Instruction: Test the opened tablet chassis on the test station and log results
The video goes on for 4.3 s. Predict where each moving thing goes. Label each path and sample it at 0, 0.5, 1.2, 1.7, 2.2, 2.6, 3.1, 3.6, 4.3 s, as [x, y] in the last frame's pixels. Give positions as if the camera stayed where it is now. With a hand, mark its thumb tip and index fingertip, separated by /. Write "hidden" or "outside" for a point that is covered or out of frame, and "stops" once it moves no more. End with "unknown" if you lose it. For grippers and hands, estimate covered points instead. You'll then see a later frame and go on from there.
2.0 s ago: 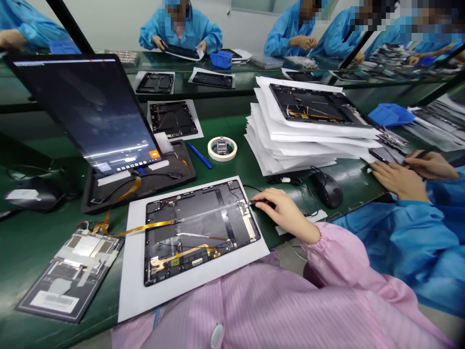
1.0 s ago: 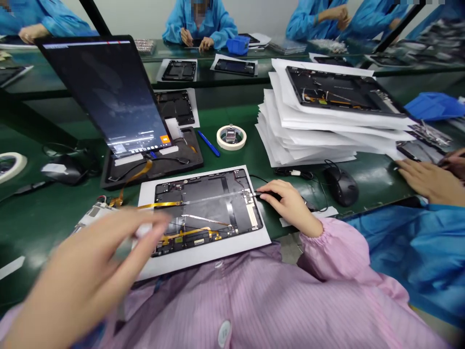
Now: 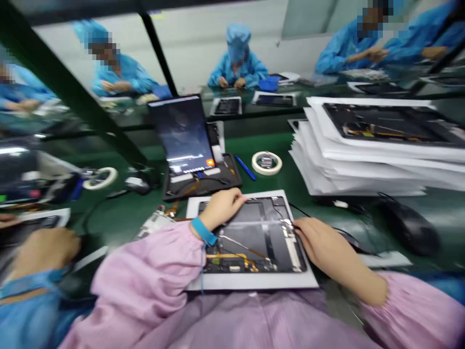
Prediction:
black test cable: [296, 224] [291, 210] [299, 225] [297, 226] [293, 221] stops
left hand: [246, 196]/[240, 201] [244, 196]/[239, 201] [244, 198]/[236, 205] [244, 198]/[237, 204] [223, 175]/[223, 176] [174, 165]/[170, 165] [177, 167]/[169, 152] [182, 168]/[177, 151] [210, 170]/[210, 152]
right hand: [297, 231]/[289, 227] [296, 226]/[288, 211] [305, 227]/[300, 224] [297, 227]/[293, 224] [295, 225]/[292, 221] stops

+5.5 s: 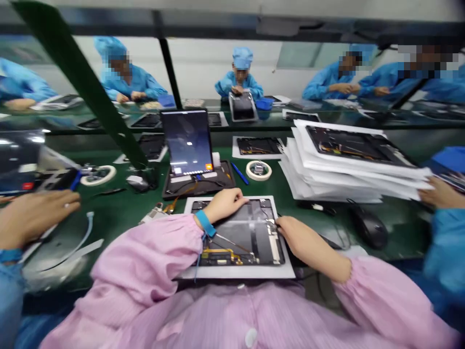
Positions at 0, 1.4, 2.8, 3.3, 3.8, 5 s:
black test cable: [279, 224] [305, 220] stops
black wired mouse: [369, 226] [369, 226] [369, 226] [360, 217] hidden [352, 222]
right hand: [282, 230]/[277, 229] [280, 224]/[282, 228] [398, 225]/[396, 213] [351, 221]/[359, 205] [344, 217]/[343, 207] [279, 225]/[275, 219]

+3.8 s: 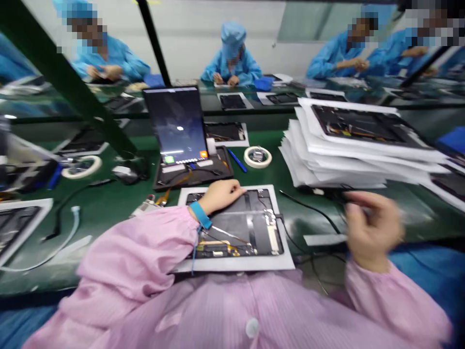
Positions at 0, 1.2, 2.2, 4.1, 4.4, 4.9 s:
right hand: [352, 205]/[352, 194] [281, 215]/[277, 208] [275, 223]/[275, 207] [328, 211]/[327, 197] [278, 218]/[275, 219] [279, 206]/[275, 196]

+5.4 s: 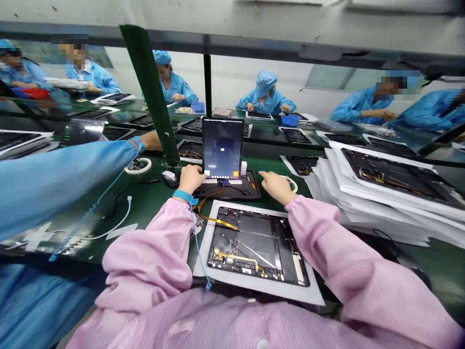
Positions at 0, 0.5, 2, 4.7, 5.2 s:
opened black tablet chassis: [300, 164] [300, 164] [300, 164] hidden [277, 118]
white protective sheet: [293, 168] [293, 168] [293, 168] hidden [279, 130]
blue pen: [261, 174] [321, 227] [266, 191] [260, 185] [260, 185]
orange ribbon cable: [222, 223] [222, 223] [232, 230] [199, 202] [199, 202]
left hand: [204, 173]/[202, 171] [239, 200]/[231, 199] [238, 231]/[235, 233] [246, 201]/[243, 202] [240, 194]/[243, 196]
right hand: [266, 178]/[260, 172] [308, 220]/[309, 224] [270, 185]/[262, 173] unknown

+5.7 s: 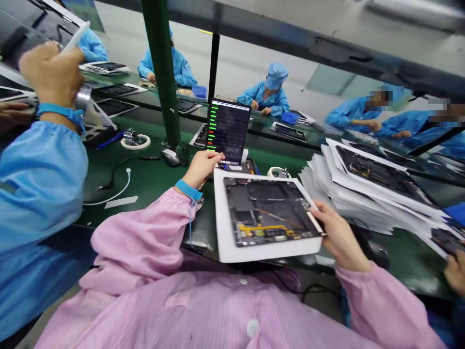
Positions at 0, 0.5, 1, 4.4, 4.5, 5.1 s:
opened black tablet chassis: [271, 209] [253, 217] [257, 219] stops
white protective sheet: [266, 218] [248, 224] [252, 225] stops
left hand: [223, 158]/[225, 159] [232, 199]/[235, 200] [230, 204]/[232, 208] [241, 185]/[233, 184] [233, 170]/[227, 168] [228, 158]/[224, 144]
right hand: [306, 206]/[303, 203] [246, 209]/[246, 209] [236, 208]/[239, 208] unknown

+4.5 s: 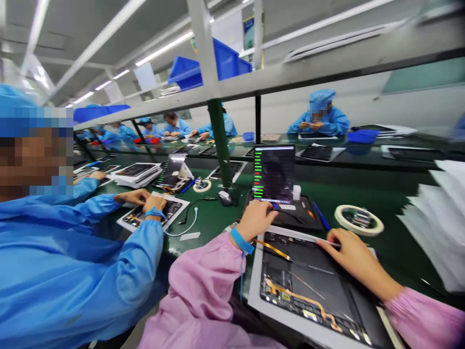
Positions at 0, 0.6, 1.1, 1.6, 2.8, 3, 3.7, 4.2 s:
opened black tablet chassis: [320, 290] [320, 290] [320, 290] [320, 290] [333, 303] stops
black test cable: hidden hidden hidden hidden [426, 329] [418, 332] [414, 329] [413, 333]
left hand: [280, 215]/[274, 211] [275, 200]/[270, 186] [313, 222]/[306, 205] [319, 233]/[313, 230] [342, 260]/[324, 259] [343, 264]/[325, 262] [344, 261]/[328, 262] [347, 262]/[326, 262]
right hand: [318, 240]/[331, 248] [319, 241]/[332, 250] [322, 241]/[330, 249] [320, 239]/[325, 244] [428, 328]/[423, 334] [419, 338]/[410, 331] [416, 336]/[412, 334] [416, 338]/[407, 341]

